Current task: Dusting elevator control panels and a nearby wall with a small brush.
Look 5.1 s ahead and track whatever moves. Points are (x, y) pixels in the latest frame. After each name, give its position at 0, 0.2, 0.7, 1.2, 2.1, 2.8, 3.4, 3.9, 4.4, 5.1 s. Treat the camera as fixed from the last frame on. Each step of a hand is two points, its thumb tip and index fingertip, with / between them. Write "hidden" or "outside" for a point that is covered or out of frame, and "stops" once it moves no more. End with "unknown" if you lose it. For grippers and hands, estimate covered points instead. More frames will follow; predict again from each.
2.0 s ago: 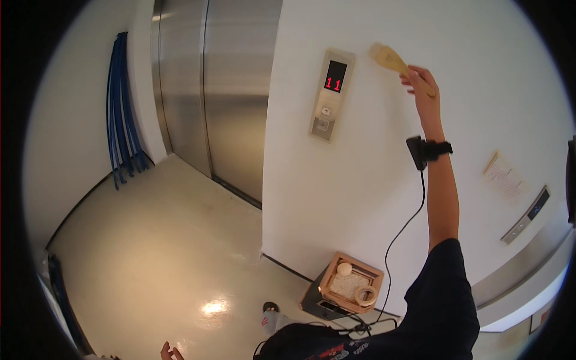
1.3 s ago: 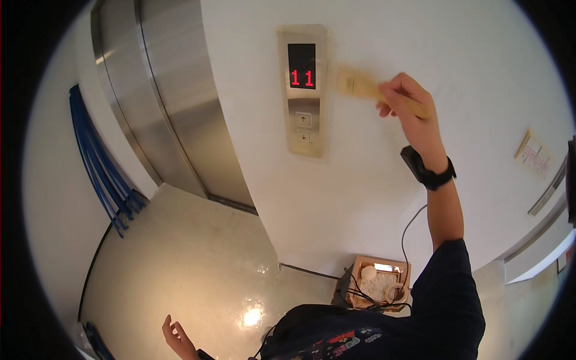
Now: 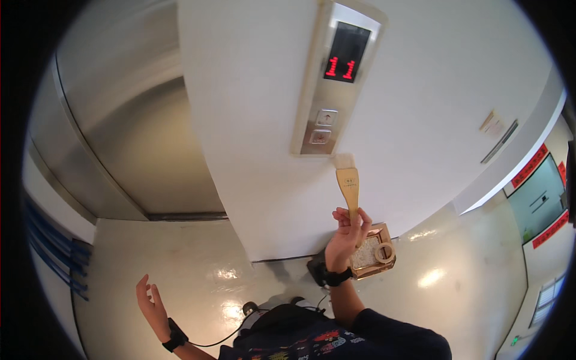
flat wooden brush: (351, 196) (297, 206) (374, 92) (321, 122) (414, 30) (435, 65) (301, 192) (296, 230) (317, 237) (453, 297)
left hand: (153, 285)/(147, 276) (148, 282)/(144, 273) (147, 282)/(143, 273) (146, 284)/(143, 277) (146, 283)/(144, 275) (145, 282)/(143, 275) (149, 280)/(147, 273) (160, 282)/(158, 274) (188, 267)/(187, 257) (315, 207)/(306, 182)
right hand: (351, 214)/(347, 209) (327, 223)/(322, 215) (389, 119)/(384, 107) (338, 110)/(335, 113) (457, 19)/(441, 37) (454, 70)/(444, 66) (331, 191)/(321, 184) (320, 239)/(310, 235) (340, 240)/(332, 237) (455, 303)/(453, 299)

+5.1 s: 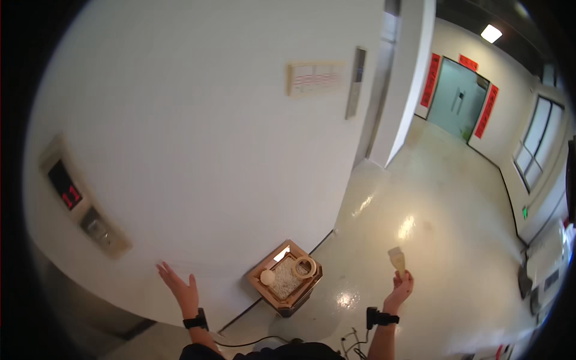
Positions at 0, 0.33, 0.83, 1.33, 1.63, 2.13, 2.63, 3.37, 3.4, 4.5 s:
flat wooden brush: (400, 267) (420, 203) (306, 105) (316, 99) (375, 109) (319, 125) (328, 123) (362, 100) (364, 96) (323, 72)
left hand: (189, 275)/(163, 260) (194, 257)/(168, 248) (194, 261)/(170, 253) (211, 259)/(188, 256) (216, 288)/(204, 285) (236, 314)/(230, 313) (260, 307)/(255, 308) (251, 272)/(245, 273) (251, 271)/(246, 272) (273, 295)/(267, 295)
right hand: (406, 272)/(404, 268) (434, 219)/(429, 216) (308, 98)/(305, 98) (325, 109)/(323, 107) (377, 113)/(374, 110) (334, 126)/(330, 127) (343, 128)/(338, 125) (369, 94)/(364, 93) (371, 94)/(367, 93) (321, 73)/(323, 81)

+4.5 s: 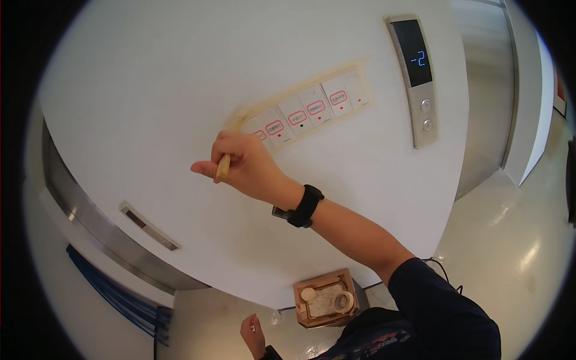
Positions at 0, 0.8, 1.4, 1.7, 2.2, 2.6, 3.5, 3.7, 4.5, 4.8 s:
flat wooden brush: (229, 148) (426, 42) (433, 183) (492, 160) (473, 34) (460, 53) (461, 139) (462, 160) (489, 152) (410, 187)
left hand: (255, 316)/(255, 313) (281, 275)/(281, 272) (311, 270)/(310, 267) (351, 257)/(351, 252) (341, 265)/(341, 262) (383, 228)/(382, 223) (415, 236)/(410, 231) (411, 271)/(404, 267) (389, 273)/(381, 267) (338, 314)/(331, 309)
right hand: (200, 172)/(224, 168) (429, 46)/(420, 44) (434, 195)/(435, 194) (494, 155)/(490, 163) (488, 30)/(481, 42) (480, 56)/(473, 66) (474, 133)/(467, 144) (473, 150)/(466, 159) (497, 156)/(488, 152) (430, 189)/(419, 192)

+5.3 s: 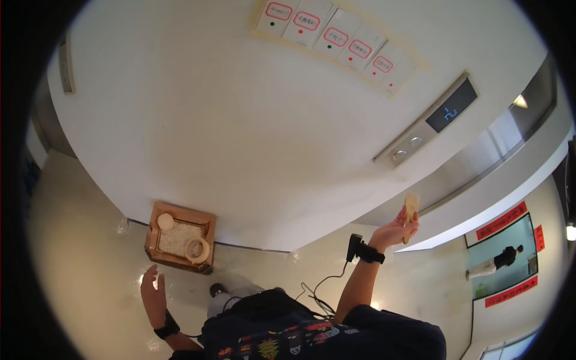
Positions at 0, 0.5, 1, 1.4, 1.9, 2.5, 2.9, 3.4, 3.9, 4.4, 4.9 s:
flat wooden brush: (409, 216) (332, 186) (445, 269) (428, 236) (370, 194) (374, 207) (398, 206) (420, 231) (411, 207) (427, 240) (435, 271)
left hand: (160, 275)/(154, 266) (169, 276)/(163, 267) (248, 235)/(245, 224) (239, 237)/(233, 226) (185, 268)/(177, 260) (272, 218)/(268, 209) (278, 217)/(272, 207) (283, 219)/(277, 210) (333, 216)/(327, 206) (363, 213)/(360, 206) (393, 230)/(395, 227)
right hand: (417, 220)/(413, 209) (359, 199)/(344, 201) (449, 279)/(448, 269) (434, 248)/(431, 237) (384, 207)/(374, 205) (382, 211)/(372, 206) (399, 215)/(395, 211) (420, 241)/(420, 233) (413, 213)/(406, 215) (430, 239)/(427, 237) (439, 272)/(437, 269)

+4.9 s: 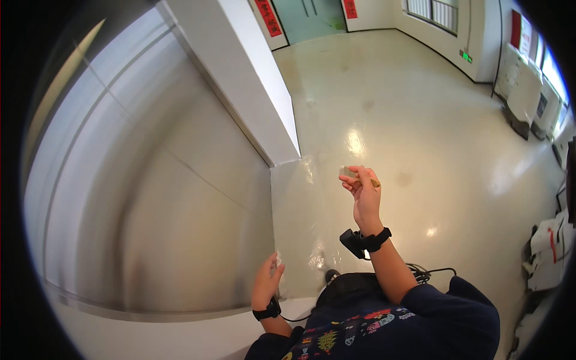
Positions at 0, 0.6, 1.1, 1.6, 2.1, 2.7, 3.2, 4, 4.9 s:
flat wooden brush: (359, 176) (336, 176) (385, 150) (386, 130) (395, 129) (349, 137) (335, 140) (329, 139) (327, 90)
left hand: (282, 266)/(275, 255) (263, 317)/(254, 310) (264, 227)/(257, 223) (279, 171)/(273, 167) (289, 165)/(275, 165) (333, 202)/(317, 211) (317, 193)/(304, 207) (336, 221)/(333, 241) (349, 194)/(344, 206)
right hand: (361, 166)/(354, 170) (355, 155)/(340, 161) (402, 148)/(393, 142) (399, 135)/(392, 128) (403, 133)/(400, 128) (358, 131)/(350, 131) (338, 126)/(335, 134) (344, 131)/(333, 133) (336, 84)/(332, 87)

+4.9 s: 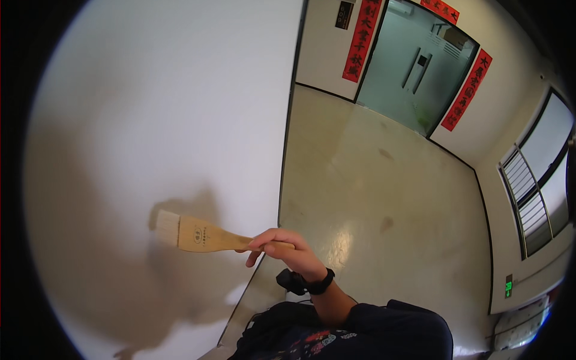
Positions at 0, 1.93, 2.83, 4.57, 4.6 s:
flat wooden brush: (227, 240) (200, 240) (157, 174) (248, 184) (255, 173)
right hand: (265, 246)/(251, 243) (216, 227)/(213, 243) (187, 179)/(172, 175) (234, 209)/(235, 212) (246, 200)/(247, 202)

